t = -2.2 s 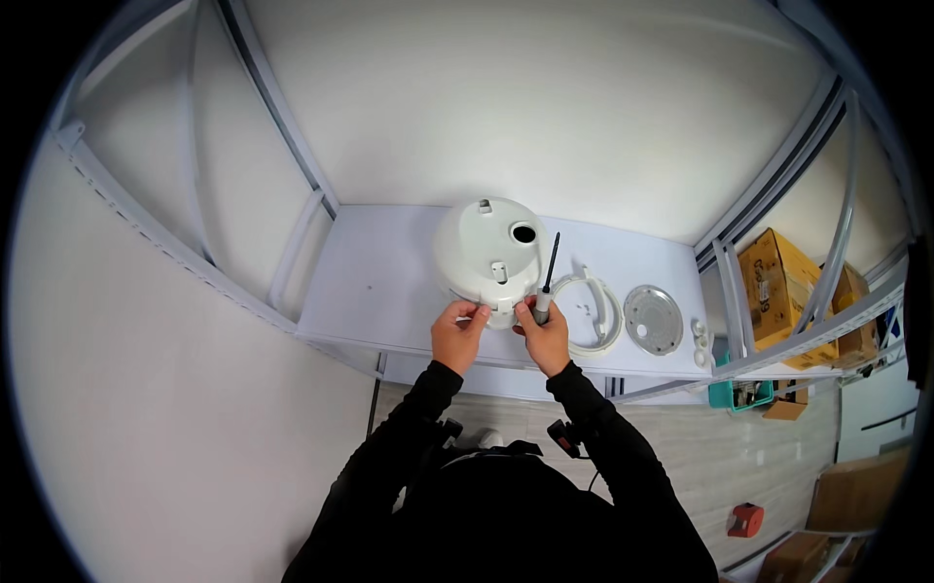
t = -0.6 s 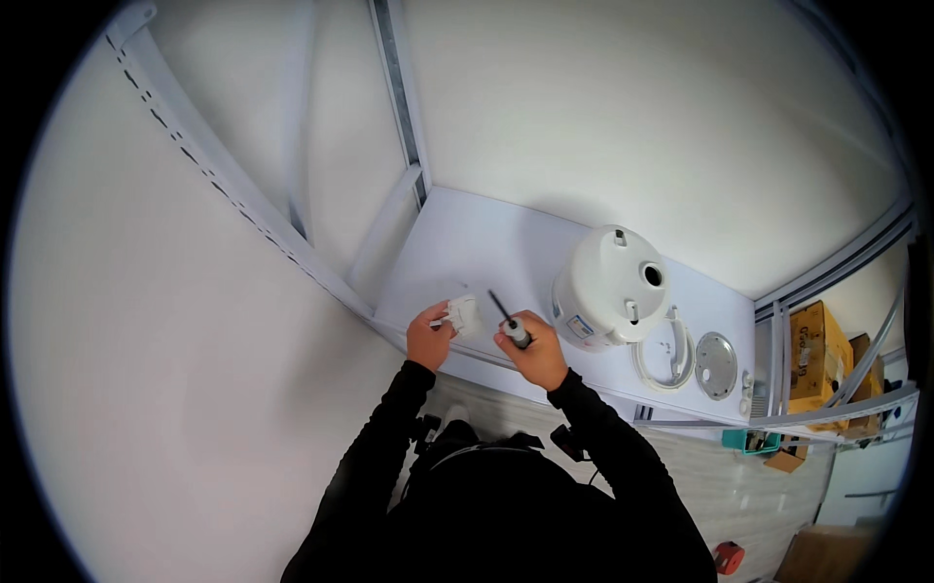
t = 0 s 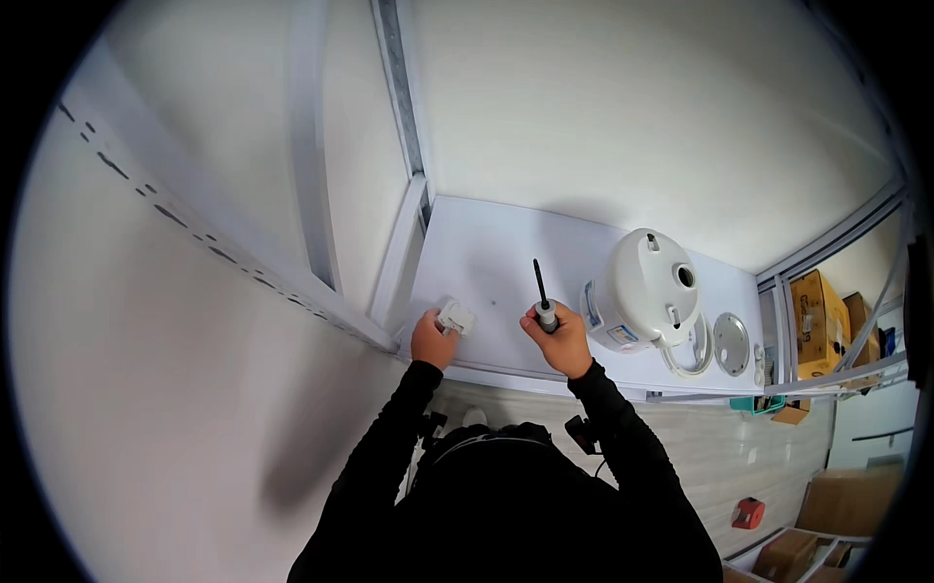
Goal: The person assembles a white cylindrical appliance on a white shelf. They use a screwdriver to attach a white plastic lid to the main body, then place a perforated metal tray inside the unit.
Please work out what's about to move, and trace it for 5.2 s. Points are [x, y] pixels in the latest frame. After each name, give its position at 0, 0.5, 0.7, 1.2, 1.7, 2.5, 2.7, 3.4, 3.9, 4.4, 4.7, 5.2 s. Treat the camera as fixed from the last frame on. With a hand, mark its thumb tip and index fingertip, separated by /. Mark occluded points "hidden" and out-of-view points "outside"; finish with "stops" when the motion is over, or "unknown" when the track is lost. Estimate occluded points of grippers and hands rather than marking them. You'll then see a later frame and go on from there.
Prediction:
grey-handled screwdriver: [546, 310] [562, 302] [596, 300] [714, 288] [695, 283] [712, 291] [716, 293] [736, 321] [700, 413] [596, 439] [570, 423] [613, 405]
round white plastic lid: [655, 283] [655, 283] [655, 283] [655, 283] [650, 286] [675, 280] [679, 281] [696, 301] [637, 378] [533, 427] [513, 426] [525, 361]
left hand: [453, 329]/[437, 311] [455, 313]/[438, 294] [487, 300]/[479, 282] [586, 278]/[572, 260] [613, 282]/[578, 258] [639, 293]/[606, 252] [644, 297]/[606, 253] [661, 340]/[599, 285] [574, 368]/[512, 320] [448, 439]/[441, 388] [470, 445]/[444, 400] [499, 395]/[457, 364]
right hand: [524, 321]/[531, 319] [541, 315]/[542, 306] [570, 320]/[571, 306] [699, 297]/[703, 284] [684, 292]/[682, 277] [694, 299]/[698, 267] [698, 300]/[703, 268] [714, 333]/[723, 285] [671, 399]/[696, 380] [592, 422]/[590, 428] [578, 420]/[564, 421] [613, 409]/[606, 402]

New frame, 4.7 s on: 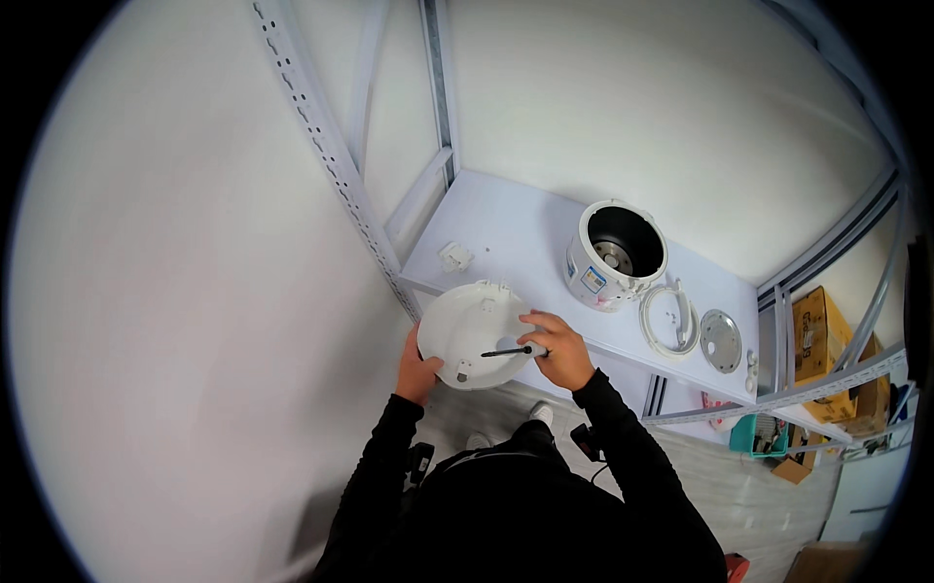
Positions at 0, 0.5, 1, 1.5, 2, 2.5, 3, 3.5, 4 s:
grey-handled screwdriver: [531, 350] [574, 339] [644, 310] [623, 285] [608, 283] [591, 279] [607, 262] [679, 235] [668, 244]
round white plastic lid: [476, 334] [501, 292] [518, 246] [521, 234] [529, 233] [531, 233] [531, 225] stops
left hand: [439, 360]/[427, 318] [475, 323]/[446, 295] [501, 275]/[469, 256] [498, 257]/[477, 238] [508, 250]/[494, 233] [507, 253]/[495, 246] [508, 242]/[490, 218] [582, 246]/[582, 216] [589, 263]/[575, 227]
right hand: [541, 351]/[524, 343] [575, 346]/[566, 332] [629, 309]/[635, 305] [610, 290]/[617, 275] [597, 286]/[602, 271] [580, 287]/[584, 268] [596, 277]/[618, 241] [682, 266]/[691, 259] [674, 250]/[689, 233]

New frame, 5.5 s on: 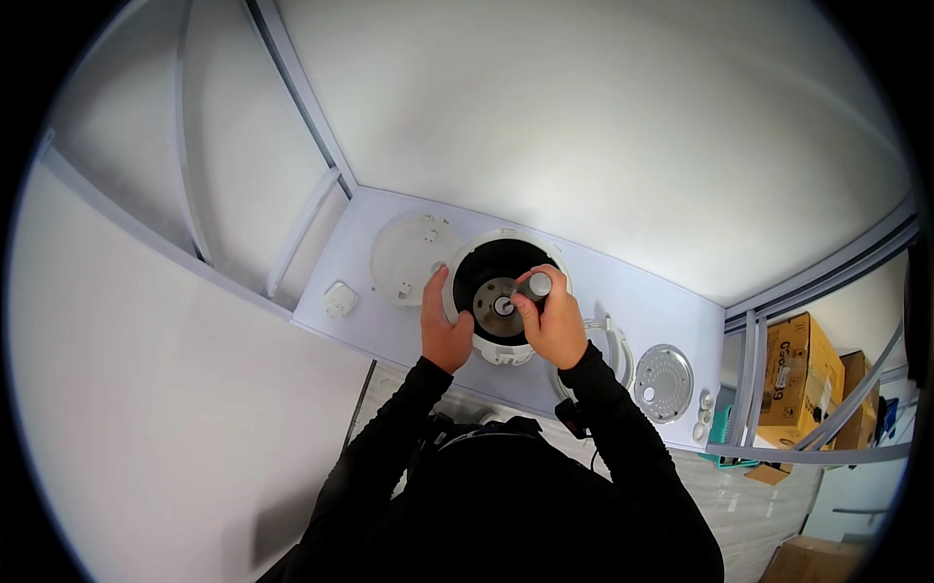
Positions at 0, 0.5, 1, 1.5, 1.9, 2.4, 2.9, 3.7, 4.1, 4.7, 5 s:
grey-handled screwdriver: [531, 289] [533, 293] [504, 290] [425, 278] [462, 290] [476, 297] [521, 326] [619, 428] [621, 393] [603, 354] [609, 393]
round white plastic lid: [413, 258] [413, 258] [413, 258] [413, 258] [417, 259] [397, 250] [345, 279] [509, 450] [518, 397] [513, 338] [495, 425]
left hand: [458, 313]/[445, 269] [463, 311]/[446, 268] [400, 283]/[388, 260] [388, 275]/[378, 257] [391, 269]/[386, 253] [371, 254]/[371, 240] [315, 293]/[316, 256] [429, 402]/[443, 367] [453, 393]/[422, 333] [461, 365]/[438, 302] [452, 413]/[459, 374]
right hand: [515, 298]/[534, 270] [540, 304]/[563, 283] [527, 340]/[559, 317] [432, 331]/[457, 318] [454, 341]/[487, 323] [462, 352]/[505, 316] [517, 388]/[529, 326] [561, 433]/[602, 394] [575, 395]/[586, 383] [563, 352]/[570, 341] [551, 406]/[581, 372]

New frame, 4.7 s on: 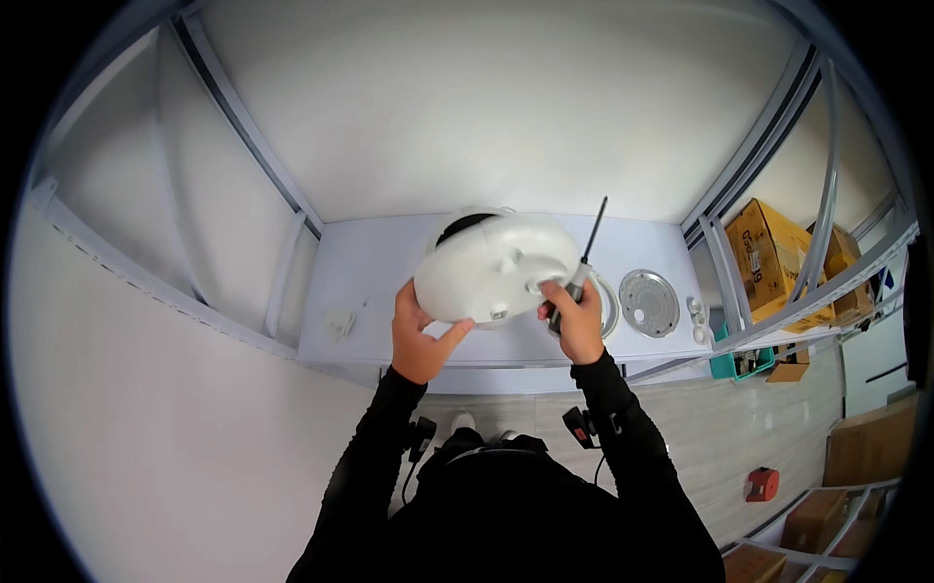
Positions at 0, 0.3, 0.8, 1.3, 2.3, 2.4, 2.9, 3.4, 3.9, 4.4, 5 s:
grey-handled screwdriver: [579, 274] [598, 304] [602, 318] [603, 315] [594, 317] [594, 320] [597, 316] [598, 313] [585, 288] [568, 261] [552, 255]
round white plastic lid: [499, 270] [512, 352] [521, 358] [527, 355] [522, 359] [521, 358] [520, 356] [519, 359] [503, 287] [486, 246] [480, 244]
left hand: [465, 323]/[429, 276] [472, 372]/[465, 330] [480, 374]/[470, 332] [488, 372]/[476, 330] [487, 341]/[479, 300] [486, 335]/[480, 296] [487, 315]/[491, 293] [492, 322]/[493, 309] [502, 329]/[488, 296] [499, 318]/[433, 265] [498, 308]/[418, 259]
right hand: [545, 283]/[548, 276] [553, 333]/[567, 297] [555, 349]/[570, 312] [558, 346]/[573, 310] [553, 345]/[565, 312] [553, 345]/[565, 312] [553, 344]/[566, 310] [551, 346]/[566, 310] [550, 301]/[555, 285] [538, 268]/[543, 265] [523, 259]/[535, 266]

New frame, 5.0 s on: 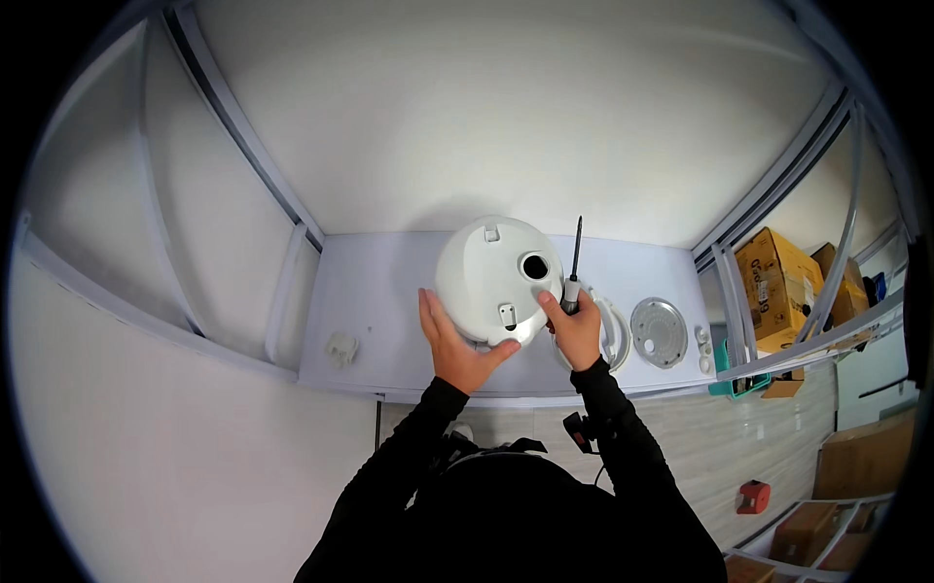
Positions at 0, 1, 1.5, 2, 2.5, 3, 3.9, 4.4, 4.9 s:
grey-handled screwdriver: [571, 290] [560, 289] [556, 288] [555, 286] [549, 305] [438, 353] [410, 374] [450, 386] [525, 395]
small white plastic hinge cover: [341, 348] [341, 348] [341, 348] [341, 348] [341, 348] [341, 348] [352, 342] [372, 368] [492, 403]
left hand: [513, 344]/[431, 291] [498, 352]/[443, 283] [489, 353]/[442, 282] [486, 349]/[431, 284] [443, 384]/[409, 339] [351, 373]/[340, 354] [358, 359]/[354, 341] [379, 376]/[373, 360] [495, 408]/[493, 383]
right hand: [542, 295]/[551, 300] [538, 295]/[552, 273] [536, 295]/[550, 271] [535, 292]/[548, 270] [529, 312]/[545, 282] [423, 363]/[433, 340] [396, 384]/[405, 368] [440, 407]/[439, 379] [512, 408]/[517, 388]

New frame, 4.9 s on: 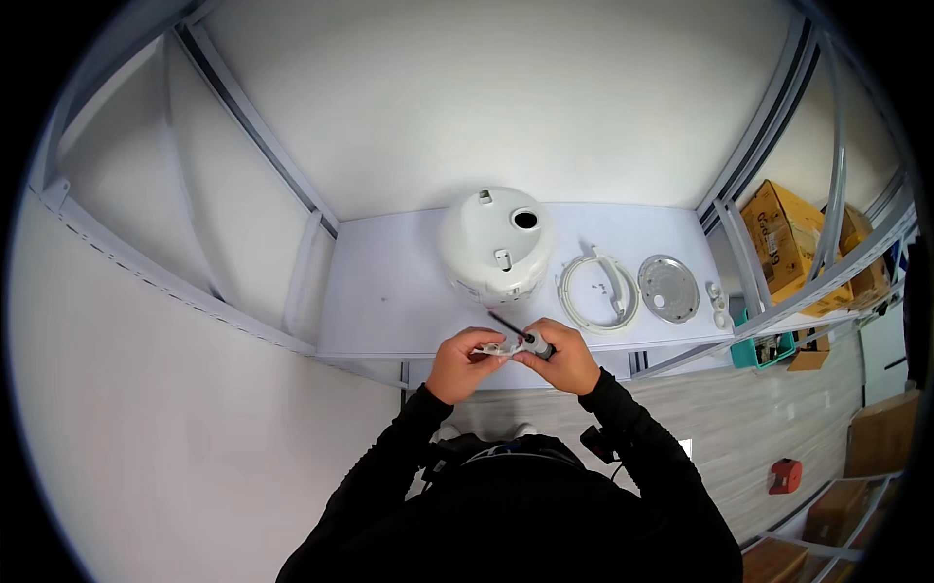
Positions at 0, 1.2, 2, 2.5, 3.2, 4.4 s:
grey-handled screwdriver: [533, 343] [542, 291] [553, 292] [539, 288] [539, 285] [432, 304]
small white plastic hinge cover: [499, 348] [522, 297] [516, 303] [510, 300] [511, 302] [492, 289]
left hand: [505, 359]/[502, 334] [509, 302]/[500, 272] [510, 298]/[502, 272] [510, 304]/[502, 274] [513, 302]/[502, 271] [401, 305]/[399, 301]
right hand: [520, 357]/[524, 335] [519, 305]/[537, 299] [525, 306]/[544, 297] [529, 299]/[529, 268] [529, 297]/[526, 266] [426, 319]/[427, 296]

